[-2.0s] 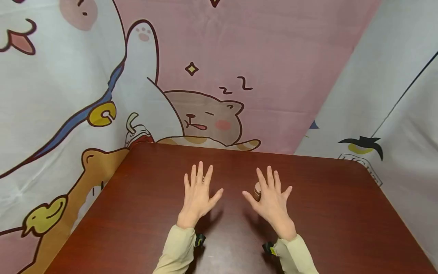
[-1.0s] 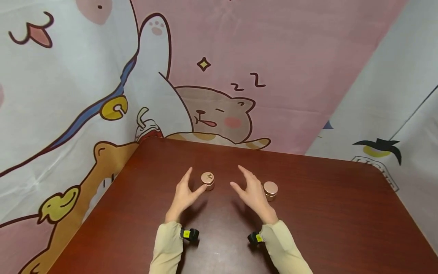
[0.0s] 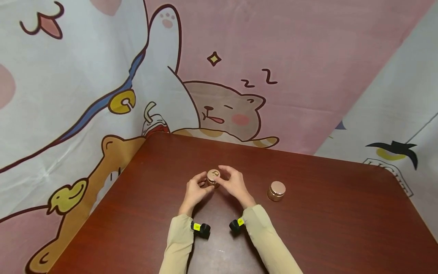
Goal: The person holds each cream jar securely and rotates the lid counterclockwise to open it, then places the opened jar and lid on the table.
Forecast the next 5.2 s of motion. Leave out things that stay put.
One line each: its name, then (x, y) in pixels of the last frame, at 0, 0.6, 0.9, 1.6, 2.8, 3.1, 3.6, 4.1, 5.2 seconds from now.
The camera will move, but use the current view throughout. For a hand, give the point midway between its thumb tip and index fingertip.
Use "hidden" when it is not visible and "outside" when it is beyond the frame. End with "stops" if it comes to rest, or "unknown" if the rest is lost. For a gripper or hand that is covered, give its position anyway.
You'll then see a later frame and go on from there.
rose-gold cream jar with white inner seal: (213, 182) (213, 181) (213, 181) (216, 179) (238, 172) (246, 172) (260, 176) (265, 180) (262, 183)
rose-gold lid with white lining: (214, 175) (214, 175) (214, 175) (217, 173) (240, 166) (248, 167) (263, 171) (268, 175) (266, 177)
left hand: (214, 180) (217, 180) (218, 180) (221, 179) (243, 175) (252, 176) (265, 180) (272, 184) (270, 187)
right hand: (221, 173) (217, 175) (216, 175) (219, 174) (242, 168) (250, 168) (264, 173) (271, 177) (270, 180)

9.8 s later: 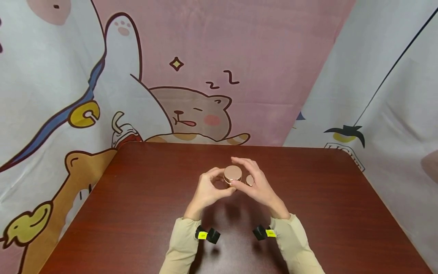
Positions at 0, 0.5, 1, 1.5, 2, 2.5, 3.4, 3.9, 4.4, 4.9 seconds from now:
rose-gold cream jar with white inner seal: (231, 179) (231, 179) (231, 180) (227, 178) (219, 177) (214, 177) (212, 178) (210, 177) stops
rose-gold lid with white lining: (233, 173) (233, 174) (234, 172) (239, 170) (249, 171) (262, 175) (279, 183) (285, 184) (289, 184) (289, 187)
left hand: (238, 182) (238, 182) (238, 183) (233, 181) (224, 180) (219, 181) (218, 182) stops
right hand: (235, 170) (234, 175) (236, 173) (242, 172) (252, 173) (264, 177) (283, 186) (285, 187) (293, 186) (291, 189)

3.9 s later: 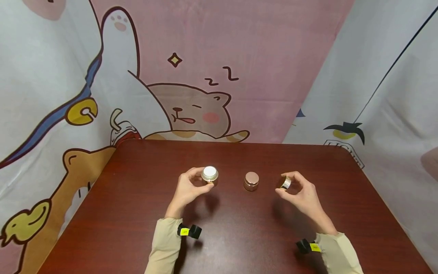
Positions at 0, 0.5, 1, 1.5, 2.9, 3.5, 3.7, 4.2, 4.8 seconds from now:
rose-gold cream jar with white inner seal: (209, 175) (209, 175) (208, 174) (205, 175) (203, 174) (200, 176) (198, 178) (192, 181) (189, 185)
rose-gold lid with white lining: (285, 182) (289, 182) (288, 184) (289, 188) (286, 200) stops
left hand: (215, 179) (214, 179) (213, 179) (210, 179) (208, 179) (204, 181) (202, 182) (197, 184) (195, 187)
right hand: (285, 184) (292, 184) (290, 187) (288, 189) (287, 202) stops

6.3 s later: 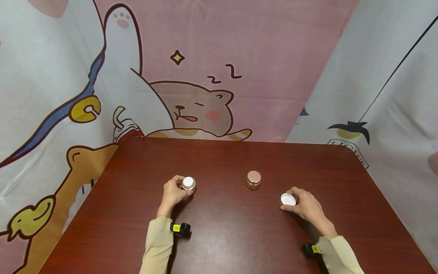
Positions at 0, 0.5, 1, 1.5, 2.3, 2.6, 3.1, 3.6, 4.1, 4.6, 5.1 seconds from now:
rose-gold cream jar with lid on: (253, 180) (253, 180) (253, 180) (253, 180) (253, 180) (253, 180) (254, 180) (253, 179) (252, 180) (248, 176) (246, 169)
left hand: (194, 187) (195, 182) (204, 172) (221, 172) (247, 179) (251, 180) (256, 182) (258, 181) (256, 182) (253, 180) (251, 173)

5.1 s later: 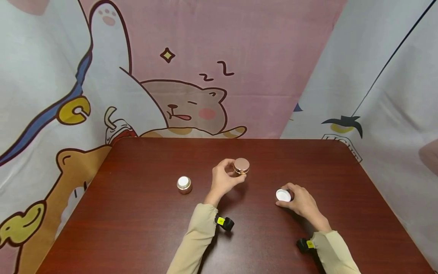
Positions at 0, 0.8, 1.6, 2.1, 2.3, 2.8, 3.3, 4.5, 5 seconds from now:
right hand: (284, 198) (285, 195) (257, 165) (243, 163) (241, 165) (240, 165) (239, 164) (241, 168) (240, 163)

